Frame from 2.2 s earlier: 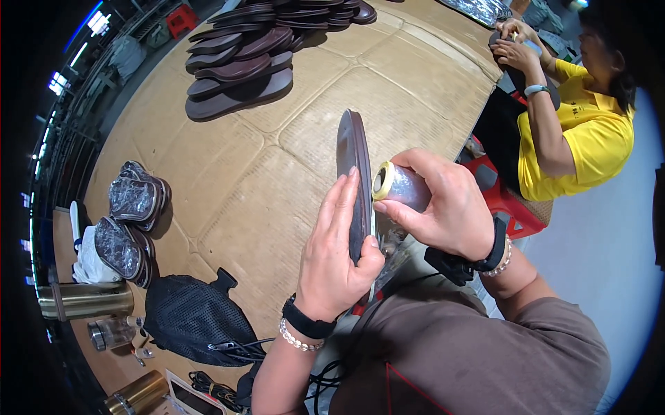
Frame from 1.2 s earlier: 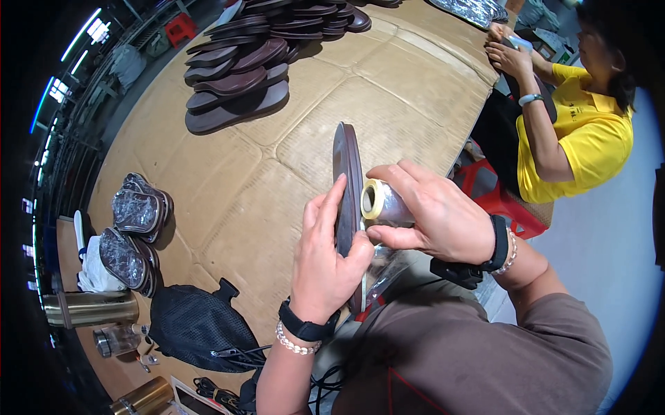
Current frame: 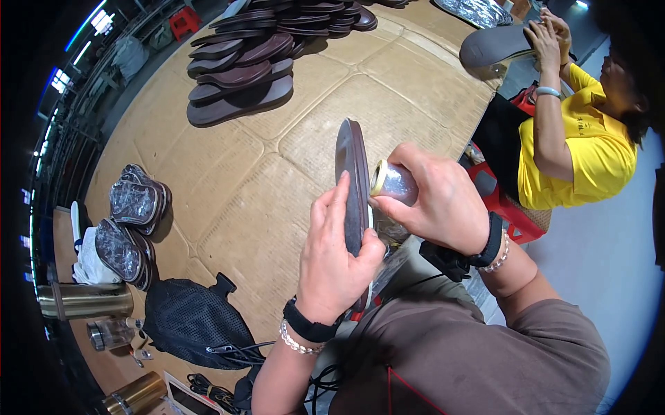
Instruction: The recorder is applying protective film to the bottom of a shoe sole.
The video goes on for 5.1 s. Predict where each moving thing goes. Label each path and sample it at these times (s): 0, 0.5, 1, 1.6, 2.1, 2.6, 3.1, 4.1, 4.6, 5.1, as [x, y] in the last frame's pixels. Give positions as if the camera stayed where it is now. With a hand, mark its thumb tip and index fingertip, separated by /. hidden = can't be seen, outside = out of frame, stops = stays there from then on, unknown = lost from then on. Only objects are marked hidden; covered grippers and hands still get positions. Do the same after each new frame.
roll of clear film with yellow tape edge: [397, 183] [393, 185] [394, 166] [390, 166] [387, 169] [382, 165] [382, 169] [389, 155] [389, 156] [391, 145]
left hand: [369, 234]/[342, 174] [361, 222]/[336, 169] [363, 227]/[337, 170] [363, 227]/[336, 168] [362, 199]/[332, 168] [353, 220]/[332, 172] [353, 202]/[335, 171] [366, 203]/[336, 168] [355, 184]/[332, 168] [361, 189]/[336, 165]
right hand: [381, 198]/[399, 173] [372, 206]/[383, 169] [374, 184]/[386, 150] [374, 183]/[386, 149] [373, 185]/[377, 150] [367, 182]/[375, 146] [369, 190]/[364, 150] [377, 169]/[388, 142] [372, 170]/[375, 133] [373, 162]/[381, 126]

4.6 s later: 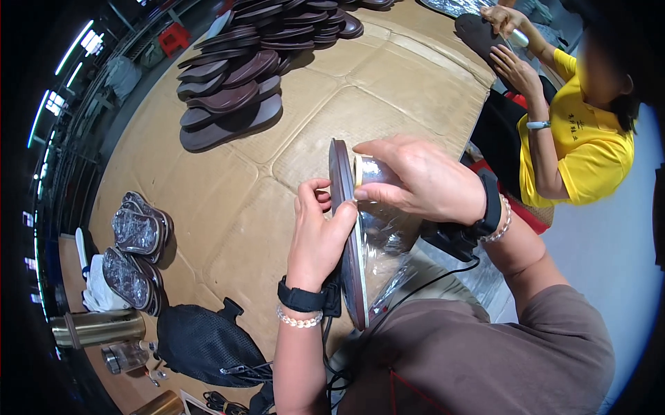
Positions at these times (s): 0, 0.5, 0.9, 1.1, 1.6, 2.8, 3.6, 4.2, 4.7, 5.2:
roll of clear film with yellow tape edge: [380, 174] [382, 162] [380, 162] [377, 162] [371, 161] [371, 148] [360, 149] [368, 148] [364, 146] [363, 145]
left hand: [350, 203]/[327, 186] [356, 208]/[330, 184] [359, 208]/[330, 184] [357, 208]/[328, 185] [345, 190]/[322, 180] [353, 194]/[327, 179] [337, 188]/[316, 153] [348, 191]/[325, 133] [351, 231]/[318, 161] [358, 270]/[316, 186]
right hand: [364, 190]/[366, 151] [365, 181]/[371, 143] [366, 180]/[373, 149] [365, 180]/[374, 151] [359, 179]/[363, 145] [359, 162]/[371, 138] [348, 164]/[357, 137] [352, 161]/[364, 145] [350, 169]/[357, 139] [348, 169]/[357, 139]

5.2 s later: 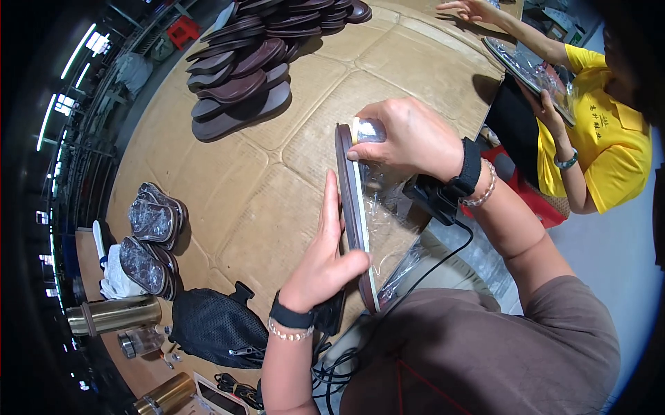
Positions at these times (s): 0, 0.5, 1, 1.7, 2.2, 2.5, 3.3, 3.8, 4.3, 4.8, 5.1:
dark brown shoe sole: [354, 217] [353, 216] [357, 214] [359, 214] [363, 217] [363, 215] [378, 281] [379, 290] [379, 295] [382, 306] [383, 309]
roll of clear film with yellow tape edge: [371, 131] [376, 134] [375, 120] [368, 116] [368, 117] [364, 114] [418, 202] [419, 197] [417, 201] [419, 218] [422, 212]
left hand: [365, 257]/[324, 173] [349, 166]/[329, 118] [351, 168]/[332, 120] [354, 170]/[334, 119] [353, 154]/[341, 127] [347, 139]/[339, 121] [382, 249]/[356, 166] [385, 261]/[357, 183] [386, 266]/[358, 190] [391, 263]/[370, 212] [390, 268]/[370, 218]
right hand: [356, 155]/[365, 125] [359, 146]/[365, 129] [354, 140]/[357, 113] [357, 131]/[357, 104] [358, 131]/[363, 108] [355, 128]/[355, 99] [401, 244]/[404, 187] [399, 227]/[409, 178] [398, 227]/[410, 186] [400, 255]/[401, 198] [403, 250]/[406, 191]

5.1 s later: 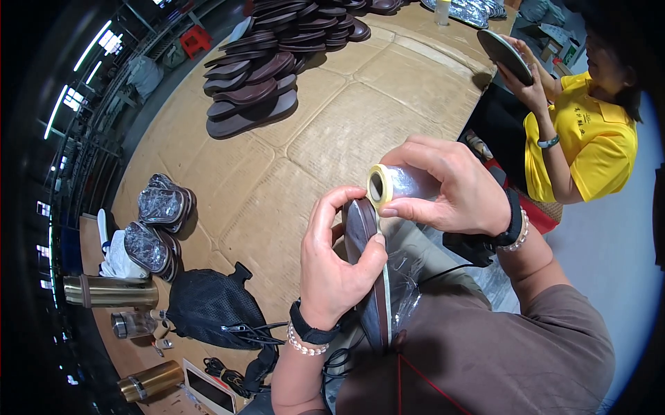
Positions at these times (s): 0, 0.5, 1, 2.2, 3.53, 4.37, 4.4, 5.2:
dark brown shoe sole: [370, 275] [371, 275] [374, 275] [363, 183] [347, 212] [356, 221] [356, 221] [358, 228]
roll of clear film with yellow tape edge: [402, 184] [398, 176] [400, 180] [440, 134] [423, 190] [438, 190] [438, 192] [429, 173]
left hand: [376, 236]/[359, 192] [377, 241]/[354, 189] [381, 244]/[348, 191] [379, 223]/[357, 117] [369, 246]/[339, 152] [378, 255]/[353, 161] [379, 256]/[353, 162] [379, 263]/[359, 171]
right hand: [386, 216]/[388, 167] [381, 204]/[387, 161] [382, 209]/[390, 166] [407, 183]/[414, 117] [398, 233]/[413, 162] [405, 234]/[416, 166] [407, 237]/[417, 168] [399, 210]/[417, 156]

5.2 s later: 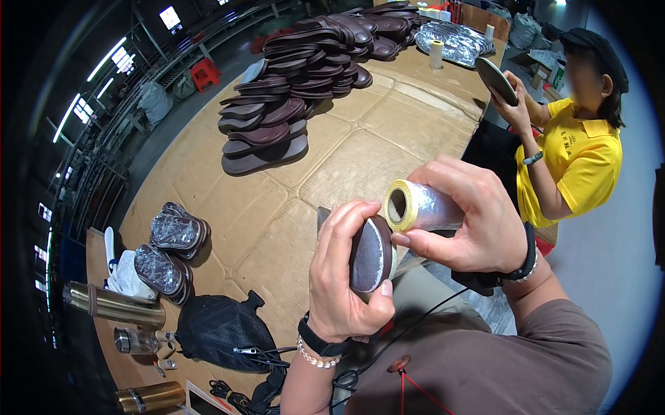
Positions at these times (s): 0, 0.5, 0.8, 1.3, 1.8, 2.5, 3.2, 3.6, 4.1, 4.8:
dark brown shoe sole: [367, 253] [365, 260] [362, 264] [365, 270] [334, 257] [325, 250] [324, 250] [322, 252] stops
roll of clear film with yellow tape edge: [423, 206] [416, 215] [416, 220] [414, 222] [393, 265] [387, 276] [382, 258] [378, 270] [378, 276] [371, 259]
left hand: [384, 282]/[368, 206] [389, 280]/[364, 216] [380, 289]/[353, 224] [386, 296]/[357, 233] [373, 302]/[348, 267] [366, 305]/[342, 257] [363, 308]/[343, 258] [360, 301]/[344, 264] [355, 304]/[332, 262] unknown
right hand: [401, 236]/[414, 193] [400, 261]/[399, 198] [398, 262]/[403, 210] [393, 250]/[405, 208] [385, 287]/[385, 251] [383, 299]/[372, 265] [373, 281]/[371, 246] [372, 291]/[365, 254] [373, 302]/[367, 266] [360, 280]/[365, 250]

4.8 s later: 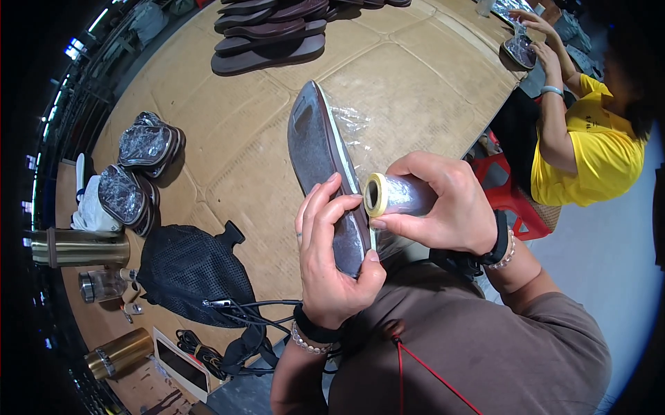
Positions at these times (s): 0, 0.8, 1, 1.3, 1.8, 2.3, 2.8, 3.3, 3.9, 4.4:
dark brown shoe sole: [326, 174] [322, 174] [322, 172] [322, 171] [320, 170] [320, 169] [319, 170] [318, 170] [312, 170] [312, 169]
roll of clear film with yellow tape edge: [399, 195] [393, 204] [387, 206] [387, 208] [385, 209] [391, 193] [387, 184] [384, 185] [377, 193] [378, 177]
right hand: [380, 221]/[392, 182] [382, 234]/[381, 182] [382, 237]/[378, 190] [383, 233]/[377, 190] [380, 234]/[372, 194] [377, 230]/[381, 182] [367, 207]/[384, 169] [364, 207]/[383, 173] [362, 221]/[373, 170] [363, 202]/[373, 157]

